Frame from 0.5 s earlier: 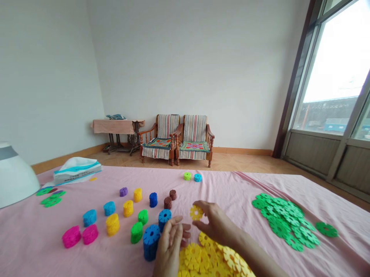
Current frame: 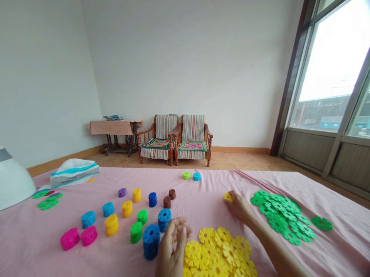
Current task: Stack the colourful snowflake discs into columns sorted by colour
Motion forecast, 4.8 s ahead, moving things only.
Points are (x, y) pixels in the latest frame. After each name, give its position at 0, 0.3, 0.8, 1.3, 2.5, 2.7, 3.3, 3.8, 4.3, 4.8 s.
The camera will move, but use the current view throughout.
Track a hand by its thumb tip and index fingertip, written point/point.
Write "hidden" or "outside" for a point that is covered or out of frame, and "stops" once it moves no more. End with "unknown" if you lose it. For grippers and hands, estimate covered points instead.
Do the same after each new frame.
yellow snowflake disc: (210, 199) (217, 195) (191, 198) (189, 199) (189, 199) (189, 199) hidden hidden hidden hidden
yellow snowflake disc: hidden hidden hidden hidden (183, 233) (184, 232) (191, 198) stops
left hand: (186, 226)/(186, 224) (199, 248)/(198, 238) (188, 250)/(189, 242) (185, 255)/(189, 241) (181, 238)/(177, 228) (180, 235)/(175, 225) (178, 235)/(177, 226) (178, 235)/(178, 227) (179, 235)/(179, 227) (178, 247)/(178, 239)

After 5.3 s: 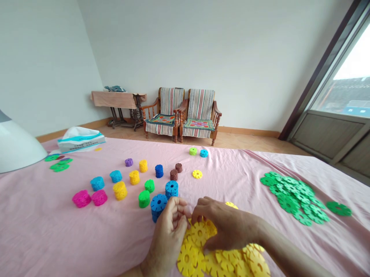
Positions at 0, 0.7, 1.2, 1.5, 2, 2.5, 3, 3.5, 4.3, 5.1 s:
yellow snowflake disc: (200, 233) (201, 212) (197, 173) (196, 172) (196, 173) (197, 174) (197, 174) hidden hidden hidden
yellow snowflake disc: hidden hidden hidden hidden hidden (208, 221) (207, 220) (198, 172) stops
right hand: (209, 253)/(195, 227) (208, 222)/(199, 208) (197, 176)/(200, 170) (196, 177)/(198, 171) (198, 176)/(199, 169) (223, 230)/(208, 211) (213, 231)/(202, 216) (199, 176)/(199, 170) (196, 177)/(196, 171) (226, 234)/(206, 219)

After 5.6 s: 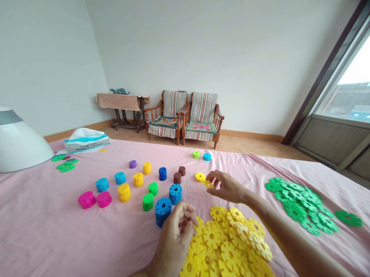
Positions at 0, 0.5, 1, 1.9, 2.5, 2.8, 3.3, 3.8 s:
yellow snowflake disc: (209, 185) (200, 175) stops
left hand: (191, 224)/(194, 215) (192, 225)/(194, 215) (191, 226)/(194, 215) (191, 226)/(194, 216) (191, 226)/(194, 215) (191, 224)/(195, 215) (201, 229)/(208, 211) (193, 222)/(199, 215)
right hand: (210, 190)/(207, 183) (199, 179)/(201, 173) (200, 180)/(200, 173) (198, 181)/(193, 178) (199, 183)/(195, 173) (212, 186)/(208, 174) (217, 187)/(208, 182) (217, 188)/(206, 180)

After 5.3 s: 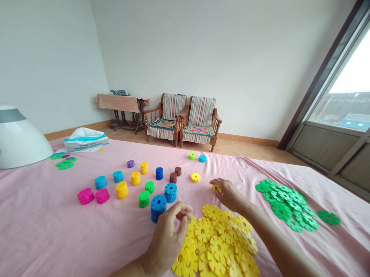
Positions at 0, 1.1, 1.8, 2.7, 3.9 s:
yellow snowflake disc: (216, 189) (190, 207) (195, 176) stops
left hand: (186, 217)/(191, 215) (187, 205)/(185, 217) stops
right hand: (217, 191)/(209, 185) (197, 215)/(189, 199) (196, 180)/(198, 174) (196, 179)/(198, 174) (220, 217)/(212, 205)

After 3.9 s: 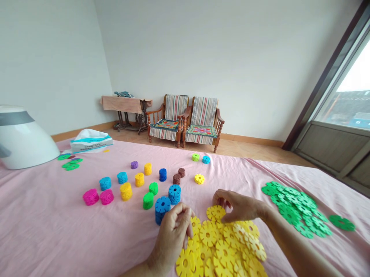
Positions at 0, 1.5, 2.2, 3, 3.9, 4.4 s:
yellow snowflake disc: (217, 213) (199, 177) (199, 178) (199, 178) (199, 178) hidden
yellow snowflake disc: hidden (212, 213) (213, 212) (205, 210) (203, 185) (199, 177)
right hand: (225, 220)/(217, 207) (199, 181)/(201, 174) (220, 222)/(212, 210) (210, 210)/(212, 210) (203, 194)/(203, 182) (200, 180)/(201, 173)

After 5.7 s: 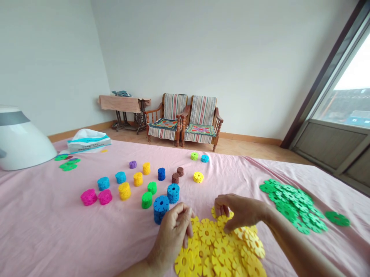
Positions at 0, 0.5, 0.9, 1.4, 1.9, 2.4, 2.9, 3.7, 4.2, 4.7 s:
yellow snowflake disc: (219, 212) (212, 206) (193, 210) (192, 212) (199, 175) stops
left hand: (193, 207)/(193, 220) (196, 211)/(195, 217) (195, 210)/(191, 223) (192, 207)/(190, 220) (192, 208)/(193, 221) (193, 209)/(194, 223) (193, 209)/(193, 223) outside/(219, 252) (211, 250)/(212, 263) outside/(221, 262)
right hand: (229, 232)/(220, 219) (212, 203)/(215, 203) (196, 216)/(192, 208) (195, 223)/(189, 205) (201, 175)/(204, 171) (197, 178)/(199, 173) (203, 175)/(204, 174) (220, 184)/(218, 186) stops

